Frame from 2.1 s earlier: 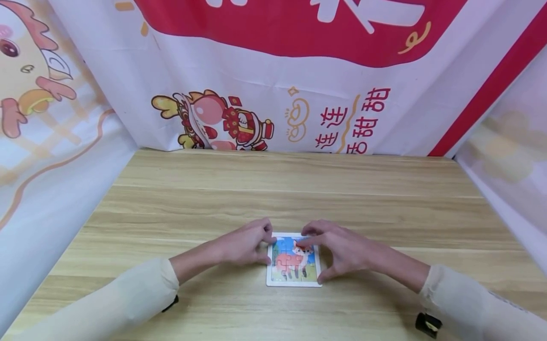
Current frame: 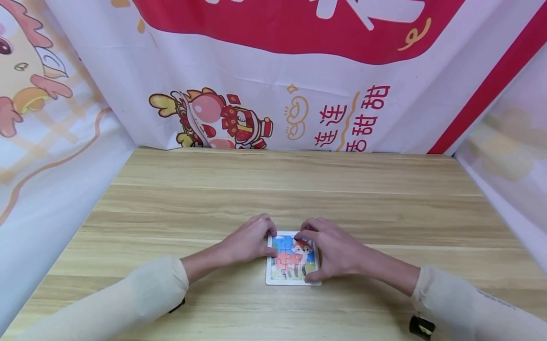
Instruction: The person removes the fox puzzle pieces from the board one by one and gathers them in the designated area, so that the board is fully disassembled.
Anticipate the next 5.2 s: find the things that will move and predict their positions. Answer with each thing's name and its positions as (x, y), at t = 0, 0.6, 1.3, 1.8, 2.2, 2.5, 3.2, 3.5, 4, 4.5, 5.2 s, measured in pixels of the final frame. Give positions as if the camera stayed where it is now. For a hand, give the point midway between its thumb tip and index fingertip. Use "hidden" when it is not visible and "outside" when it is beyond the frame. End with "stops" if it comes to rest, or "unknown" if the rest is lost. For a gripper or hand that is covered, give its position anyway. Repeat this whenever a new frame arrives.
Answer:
blue sky and green tree puzzle piece: (279, 242) (279, 242) (279, 242) (279, 242) (279, 242) (278, 241) (282, 240) (277, 230) (276, 213) (269, 190) (260, 180)
left hand: (273, 245) (271, 245) (272, 246) (272, 246) (271, 245) (272, 246) (275, 245) (271, 229) (270, 209) (263, 186) (254, 177)

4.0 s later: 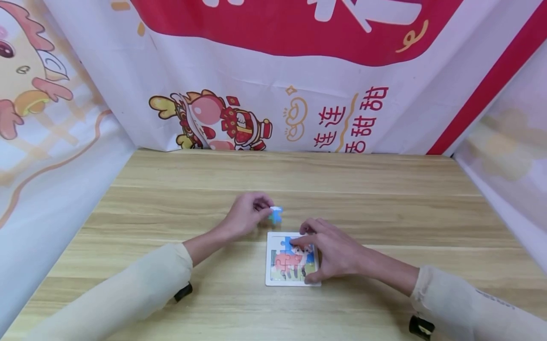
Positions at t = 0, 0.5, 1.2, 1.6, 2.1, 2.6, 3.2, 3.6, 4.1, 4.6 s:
blue sky and green tree puzzle piece: (275, 214) (268, 191) (259, 181) stops
left hand: (269, 210) (262, 187) (253, 178) (254, 180) (254, 179) (262, 188) (276, 222) (279, 242) stops
right hand: (292, 261) (292, 260) (292, 260) (292, 260) (291, 260) (292, 260) (294, 269) (295, 273) stops

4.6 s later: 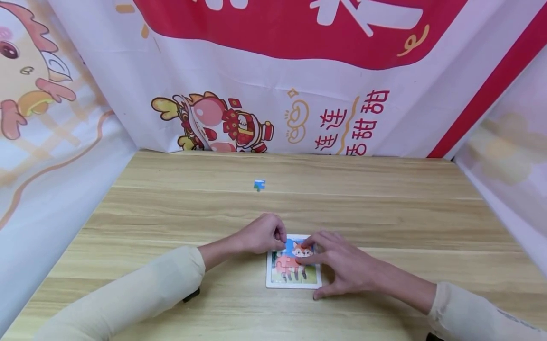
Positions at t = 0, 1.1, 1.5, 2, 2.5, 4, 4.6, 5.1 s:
blue puzzle piece with orange fox ear: (291, 244) (292, 244) (292, 244) (292, 244) (290, 241) (283, 202) (283, 195) (282, 185)
left hand: (280, 245) (281, 245) (281, 245) (281, 244) (279, 243) (272, 205) (273, 196) (270, 186)
right hand: (298, 276) (297, 279) (297, 280) (298, 280) (298, 279) (301, 263) stops

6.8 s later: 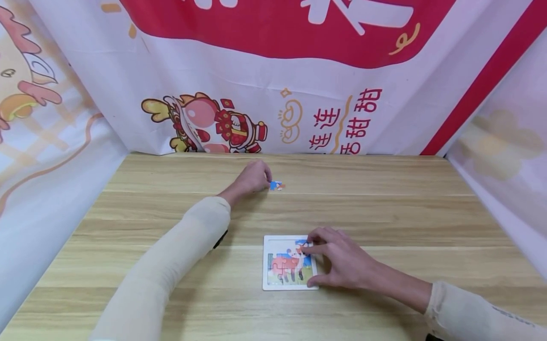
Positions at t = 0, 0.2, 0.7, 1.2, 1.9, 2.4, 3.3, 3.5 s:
left hand: (266, 184) (266, 185) (266, 182) (273, 209) (280, 264) (280, 264) (285, 262) (286, 262)
right hand: (297, 266) (297, 266) (297, 266) (299, 261) (295, 248) stops

